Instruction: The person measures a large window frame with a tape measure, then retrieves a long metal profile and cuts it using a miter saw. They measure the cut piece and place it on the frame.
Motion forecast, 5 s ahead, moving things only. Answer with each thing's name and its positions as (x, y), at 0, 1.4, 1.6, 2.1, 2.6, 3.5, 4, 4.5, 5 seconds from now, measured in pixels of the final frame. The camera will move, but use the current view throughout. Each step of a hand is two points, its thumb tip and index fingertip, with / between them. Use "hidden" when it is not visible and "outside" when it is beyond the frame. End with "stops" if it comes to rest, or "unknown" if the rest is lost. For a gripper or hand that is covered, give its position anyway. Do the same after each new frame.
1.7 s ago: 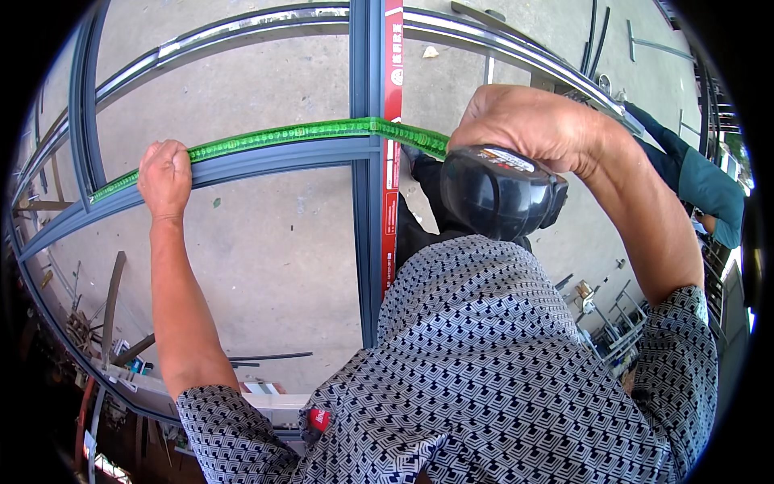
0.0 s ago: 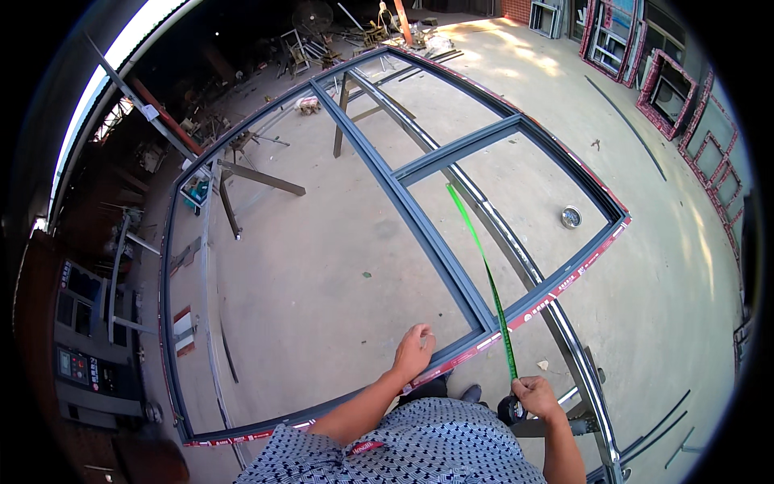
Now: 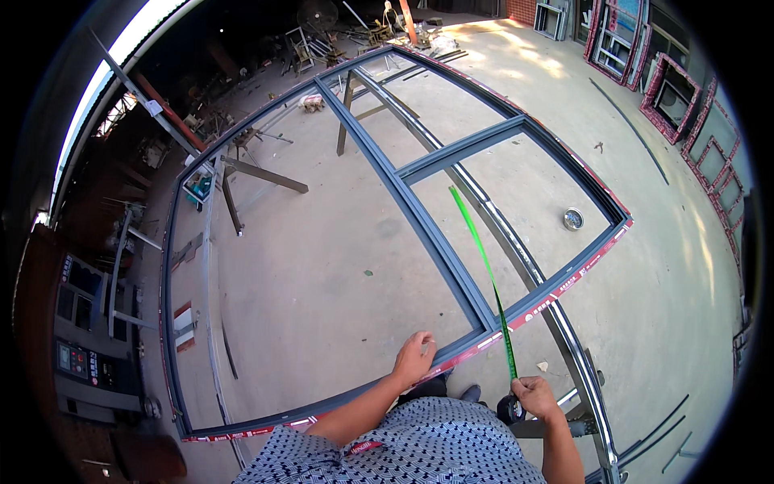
black tape measure with green blade: (504, 329) (521, 348) (516, 337) (509, 320) (508, 293) (488, 275) (432, 291) (409, 266) (417, 282)
left hand: (432, 340)/(428, 333) (515, 362)/(511, 370) (514, 354)/(513, 366) (515, 361)/(513, 370) (516, 361)/(513, 370) (502, 348)/(503, 359) (397, 234)/(399, 244) (371, 205)/(376, 210) (379, 215)/(383, 219)
right hand: (516, 381)/(518, 395) (524, 381)/(520, 395) (518, 379)/(511, 390) (513, 381)/(506, 392) (515, 380)/(508, 394) (510, 394)/(503, 389) (537, 456)/(535, 459) (522, 454)/(518, 460) (517, 463)/(514, 470)

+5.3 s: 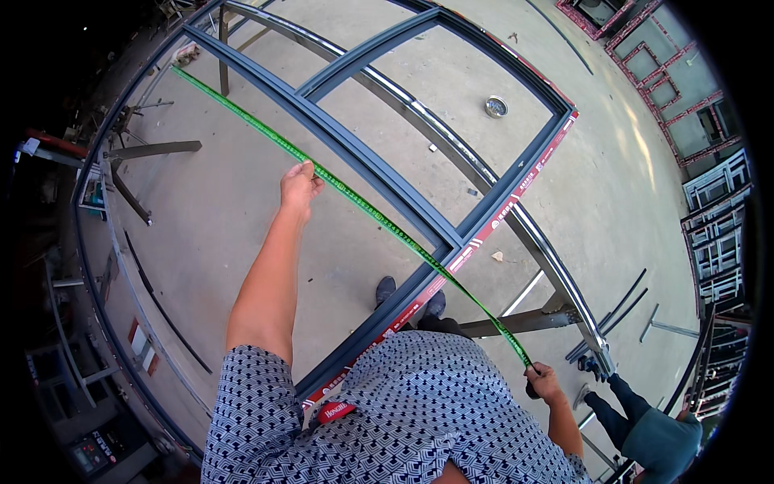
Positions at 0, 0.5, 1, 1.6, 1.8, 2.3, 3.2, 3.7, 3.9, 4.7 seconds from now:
black tape measure with green blade: (377, 217) (451, 228) (463, 238) (468, 243) (470, 247) (467, 249) (475, 243) (453, 228) (441, 224) (460, 229)
left hand: (312, 161)/(318, 167) (437, 207)/(440, 221) (486, 255)/(488, 268) (501, 270)/(501, 284) (498, 267)/(498, 280) (496, 269)/(496, 281) (503, 265)/(503, 277) (480, 244)/(482, 257) (466, 237)/(470, 251) (495, 260)/(495, 273)
right hand: (528, 369)/(526, 377) (551, 406)/(546, 413) (549, 430)/(543, 434) (553, 434)/(547, 439) (553, 435)/(546, 440) (552, 434)/(545, 439) (547, 432)/(540, 437) (549, 407)/(543, 413) (552, 400)/(547, 406) (541, 428)/(536, 433)

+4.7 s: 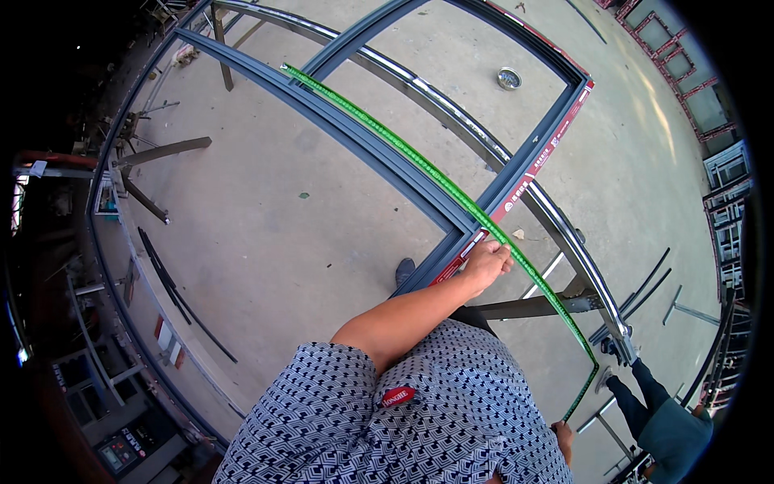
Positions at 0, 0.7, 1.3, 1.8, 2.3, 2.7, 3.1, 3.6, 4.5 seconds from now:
black tape measure with green blade: (474, 211) (480, 217) (483, 220) (488, 232) (489, 233) (489, 232) (478, 217) (431, 197) (359, 177)
left hand: (511, 246)/(511, 260) (515, 251)/(515, 266) (521, 257)/(520, 270) (515, 255)/(516, 268) (513, 256)/(514, 267) (515, 255)/(515, 267) (511, 245)/(512, 257) (413, 183)/(421, 194) (328, 149)/(340, 149)
right hand: (558, 422)/(553, 426) (560, 429)/(554, 434) (563, 431)/(557, 435) (561, 429)/(554, 434) (556, 428)/(550, 433) (555, 428)/(548, 432) (560, 416)/(553, 421) (563, 385)/(554, 396) (533, 336)/(533, 349)

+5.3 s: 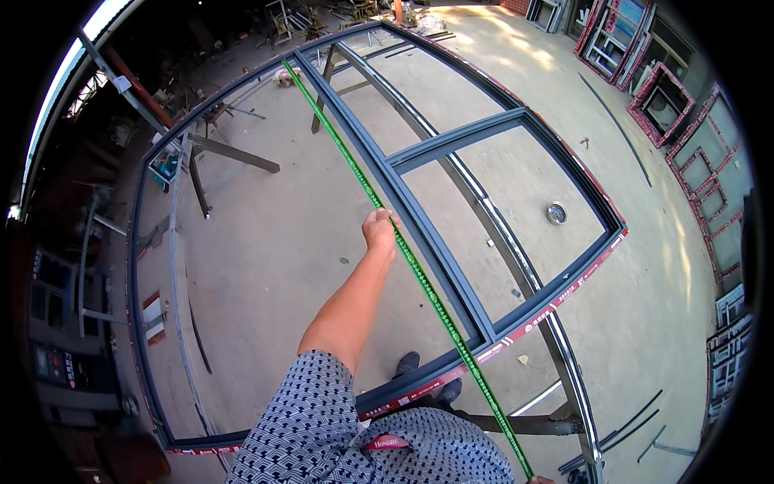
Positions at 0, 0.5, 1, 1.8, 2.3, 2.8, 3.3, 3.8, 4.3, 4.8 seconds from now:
black tape measure with green blade: (414, 264) (449, 317) (450, 311) (409, 228) (403, 217) stops
left hand: (384, 209)/(391, 214) (370, 180)/(375, 181) (379, 193)/(383, 193) (383, 183)/(391, 186) (378, 178)/(390, 183) (379, 169)/(390, 174) stops
right hand: (531, 480)/outside outside (546, 481)/outside (528, 449)/(524, 461) (516, 429)/(519, 434) (515, 417)/(514, 426) stops

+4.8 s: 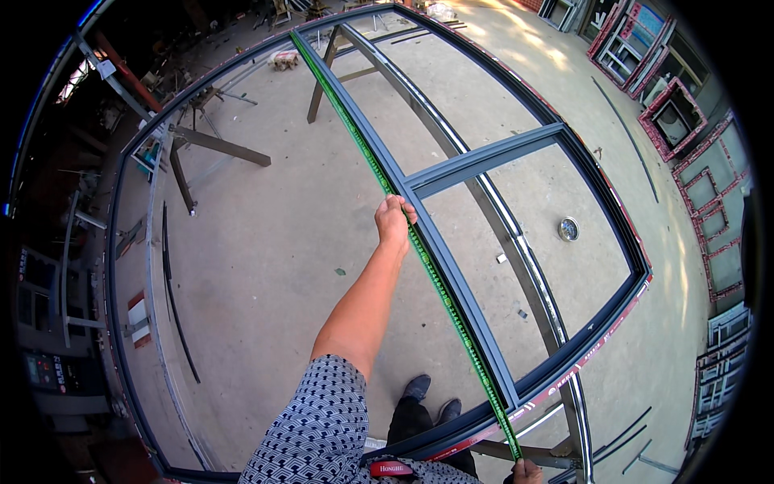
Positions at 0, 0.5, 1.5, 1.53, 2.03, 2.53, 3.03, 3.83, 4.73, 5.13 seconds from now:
black tape measure with green blade: (423, 254) (424, 254) (438, 281) (438, 282) (462, 313) (483, 349) (482, 352) (484, 370) (481, 370) (462, 307)
left hand: (391, 194)/(403, 201) (390, 192)/(402, 199) (396, 193)/(396, 207) (396, 193)/(396, 207) (403, 193)/(403, 200) (394, 190)/(391, 192) (391, 188)/(386, 188) (379, 179)/(377, 179) (374, 173)/(376, 174) (381, 186)/(382, 192)
right hand: (518, 462)/(515, 470) (518, 459)/(516, 468) (524, 461)/(520, 472) (524, 462)/(520, 472) (531, 471)/(528, 483) (544, 470)/outside (532, 466)/outside (534, 458)/(530, 478) (531, 453)/(531, 470) (542, 450)/(546, 464)

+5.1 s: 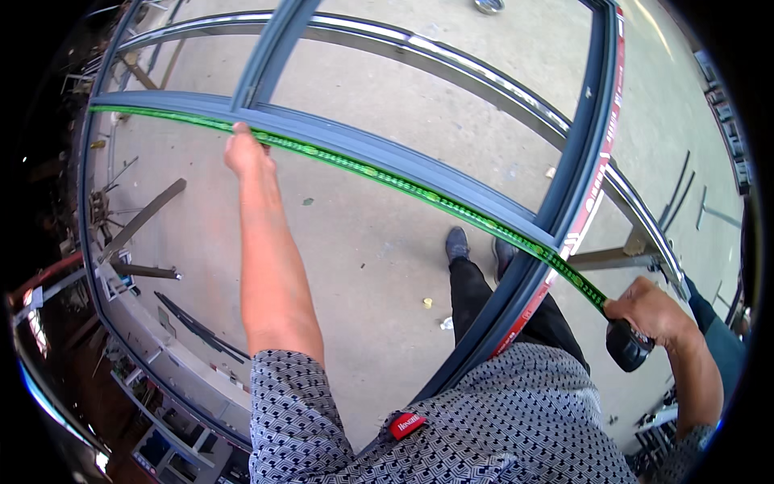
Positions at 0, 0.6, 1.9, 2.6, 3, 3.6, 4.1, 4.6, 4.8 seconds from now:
black tape measure with green blade: (393, 180) (307, 155) (309, 156) (304, 150) stops
left hand: (233, 125)/(240, 128) (248, 120)/(258, 133) (249, 122)/(262, 134) (251, 120)/(265, 131) (252, 119)/(266, 127) (250, 119)/(264, 130) (250, 118)/(264, 128) (249, 118)/(262, 131) (248, 119)/(258, 133)
right hand: (613, 305)/(624, 320) (612, 300)/(611, 315) (608, 307)/(614, 329) (605, 317)/(608, 330) (605, 317)/(609, 336) stops

